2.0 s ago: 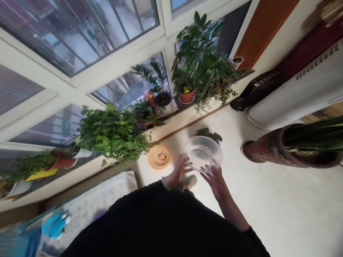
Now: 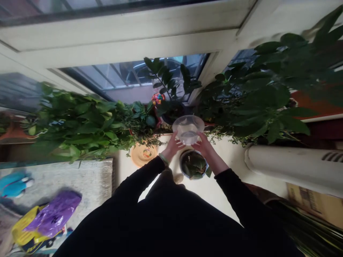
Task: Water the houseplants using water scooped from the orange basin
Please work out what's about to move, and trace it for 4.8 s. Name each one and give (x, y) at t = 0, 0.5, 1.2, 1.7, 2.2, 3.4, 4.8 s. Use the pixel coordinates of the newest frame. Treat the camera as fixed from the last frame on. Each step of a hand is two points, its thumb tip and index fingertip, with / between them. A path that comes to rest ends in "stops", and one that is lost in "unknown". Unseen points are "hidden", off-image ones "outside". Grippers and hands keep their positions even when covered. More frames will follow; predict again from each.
clear plastic container: (188, 130) (186, 126) (186, 125) (187, 125) (197, 131) (188, 121) (212, 141)
left hand: (177, 130)/(178, 132) (175, 126)/(178, 130) (175, 124)/(179, 130) (177, 127)/(177, 129) (188, 132)/(185, 133) (177, 121)/(181, 126) (203, 138)/(201, 139)
right hand: (195, 130)/(195, 132) (192, 123)/(193, 127) (192, 119)/(192, 123) (194, 125)/(195, 128) (205, 134)/(205, 136) unknown

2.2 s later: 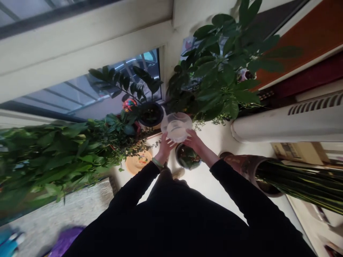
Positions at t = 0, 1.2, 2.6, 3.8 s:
clear plastic container: (177, 127) (165, 120) (193, 131) (198, 122)
left hand: (168, 131)/(167, 132) (155, 123)/(161, 126) (184, 131)/(184, 133) (186, 117)/(189, 122)

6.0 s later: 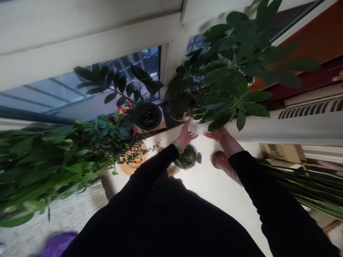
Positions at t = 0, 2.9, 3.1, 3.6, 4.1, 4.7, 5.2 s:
clear plastic container: (198, 126) (277, 214) (267, 207) (215, 186) (184, 179) (180, 169) (179, 167)
right hand: (209, 119)/(208, 123) (286, 230)/(279, 222) (276, 220)/(271, 213) (222, 195)/(219, 188) (189, 182)/(186, 179) (183, 169)/(181, 169) (183, 167)/(179, 167)

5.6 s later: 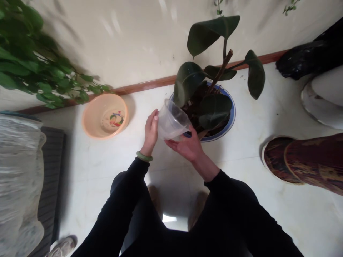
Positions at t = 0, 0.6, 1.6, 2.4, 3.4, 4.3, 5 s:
clear plastic container: (173, 121) (172, 120) (177, 126) (163, 118) (161, 86) (167, 81) (165, 84)
left hand: (155, 114)/(158, 110) (153, 114)/(156, 109) (159, 119)/(162, 113) (153, 118)/(143, 116) (158, 84)/(150, 79) (170, 78)/(155, 69) (165, 85)/(154, 72)
right hand: (186, 123)/(174, 127) (186, 121)/(173, 127) (190, 127)/(176, 132) (170, 123)/(166, 123) (176, 121)/(176, 118) (178, 122)/(180, 121) (180, 123)/(181, 122)

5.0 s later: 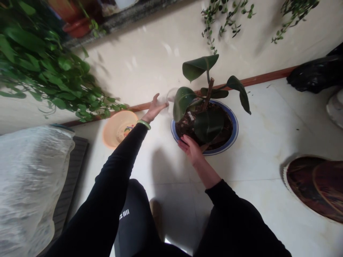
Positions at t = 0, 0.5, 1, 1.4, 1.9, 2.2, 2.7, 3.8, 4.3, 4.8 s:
clear plastic container: (169, 102) (170, 100) (176, 95) (181, 92) (169, 100) (165, 107) (164, 114) (169, 131) (169, 137) (173, 147)
left hand: (168, 103)/(160, 94) (169, 100)/(161, 93) (180, 93)/(169, 85) (185, 92)/(169, 85) (172, 103)/(159, 92) (169, 110)/(156, 98) (166, 117)/(153, 104) (166, 134)/(155, 126) (163, 137)/(152, 130) (164, 138)/(163, 135)
right hand: (182, 136)/(183, 135) (181, 135)/(183, 135) (182, 135)/(183, 135) (181, 135)/(183, 135) (181, 137)/(184, 136) (181, 137)/(184, 136) (182, 138)/(184, 137) (176, 143)/(179, 144) (178, 145)/(183, 147) (184, 148)/(187, 151)

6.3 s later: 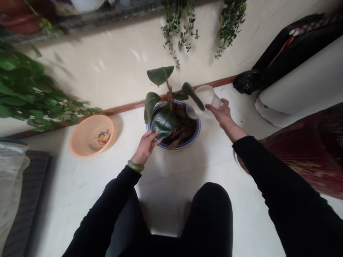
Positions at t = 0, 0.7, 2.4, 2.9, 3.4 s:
clear plastic container: (203, 101) (194, 94) hidden (149, 155) (106, 141)
orange basin: (93, 136) (93, 136) (86, 141) (88, 140) (92, 151)
left hand: (160, 132)/(157, 130) (157, 133)/(152, 132) (110, 149)/(107, 144) (108, 151)/(111, 148) (119, 159)/(123, 156)
right hand: (204, 106)/(218, 98) (182, 98)/(199, 84) unknown

